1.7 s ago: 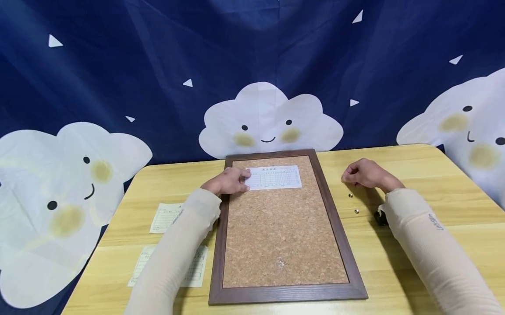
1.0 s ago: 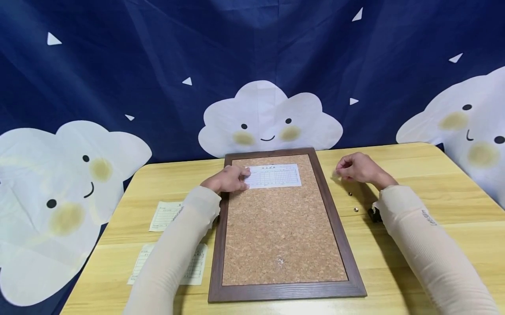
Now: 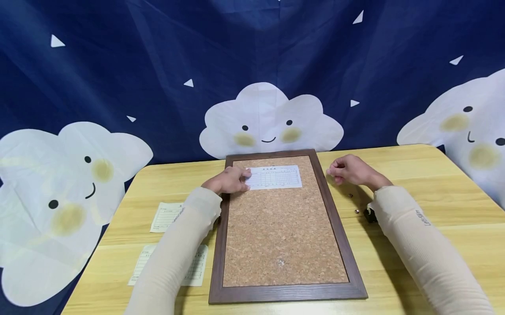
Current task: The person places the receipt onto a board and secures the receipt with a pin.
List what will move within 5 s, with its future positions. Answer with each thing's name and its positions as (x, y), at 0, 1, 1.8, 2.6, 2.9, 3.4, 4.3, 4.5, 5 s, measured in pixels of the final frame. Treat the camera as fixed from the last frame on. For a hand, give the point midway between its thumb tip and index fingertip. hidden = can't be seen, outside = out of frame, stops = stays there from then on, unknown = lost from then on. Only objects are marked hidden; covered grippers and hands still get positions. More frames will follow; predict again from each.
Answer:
small metal thumbtack: (327, 172) (319, 168) (309, 167) (299, 165) (294, 163) (287, 163) (278, 163) (276, 163) (272, 164)
right hand: (329, 175) (320, 170) (310, 167) (301, 163) (296, 163) (287, 163) (278, 162) (277, 162) (272, 163)

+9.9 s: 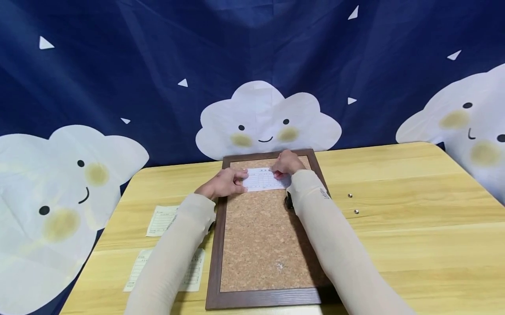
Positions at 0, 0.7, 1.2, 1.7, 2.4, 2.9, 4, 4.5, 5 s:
left hand: (246, 183) (246, 183) (246, 183) (245, 182) (241, 178) (235, 177) (221, 184) (213, 190) (208, 192)
right hand: (273, 169) (272, 169) (273, 168) (281, 165) (291, 164) (300, 164) (317, 166) (326, 174) (334, 181)

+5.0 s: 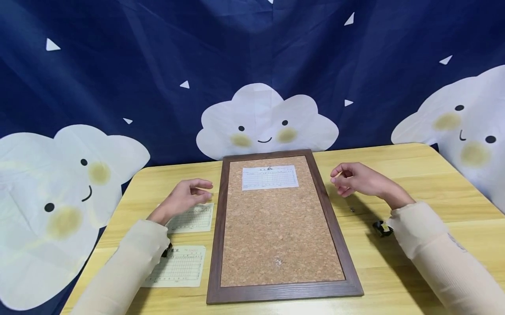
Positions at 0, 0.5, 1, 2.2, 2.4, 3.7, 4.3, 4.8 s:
left hand: (209, 191) (202, 195) (190, 200) (166, 210) (163, 210) (157, 215) (155, 211) (149, 208)
right hand: (331, 180) (337, 189) (340, 201) (335, 216) stops

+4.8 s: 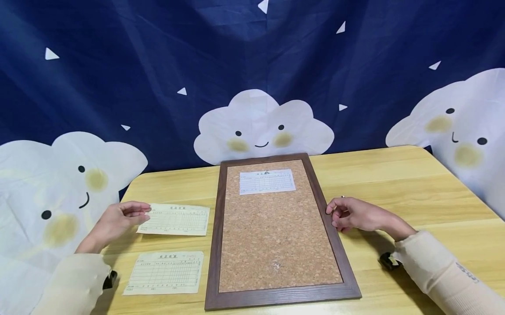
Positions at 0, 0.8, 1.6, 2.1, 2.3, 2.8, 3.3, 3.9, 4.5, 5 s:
pale yellow paper receipt: (175, 220) (179, 210) (187, 206) (192, 205) (195, 205) (200, 205) (206, 205) (214, 206) (220, 205) (226, 203)
left hand: (147, 213) (149, 203) (158, 199) (163, 199) (164, 199) (170, 200) (176, 199) (184, 200) (190, 199) (197, 197)

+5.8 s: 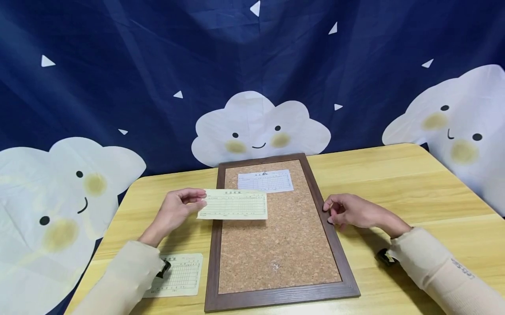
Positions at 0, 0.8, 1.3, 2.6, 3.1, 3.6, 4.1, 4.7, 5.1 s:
pale yellow paper receipt: (233, 204) (239, 202) (241, 202) (252, 201) (259, 201) (264, 201) (266, 201) (269, 204) (270, 207)
left hand: (203, 199) (208, 198) (211, 198) (221, 199) (227, 200) (231, 199) (235, 200) (239, 201) (243, 202)
right hand: (326, 218) (303, 207) (291, 204) (283, 201) (289, 199) (293, 198) (295, 199) stops

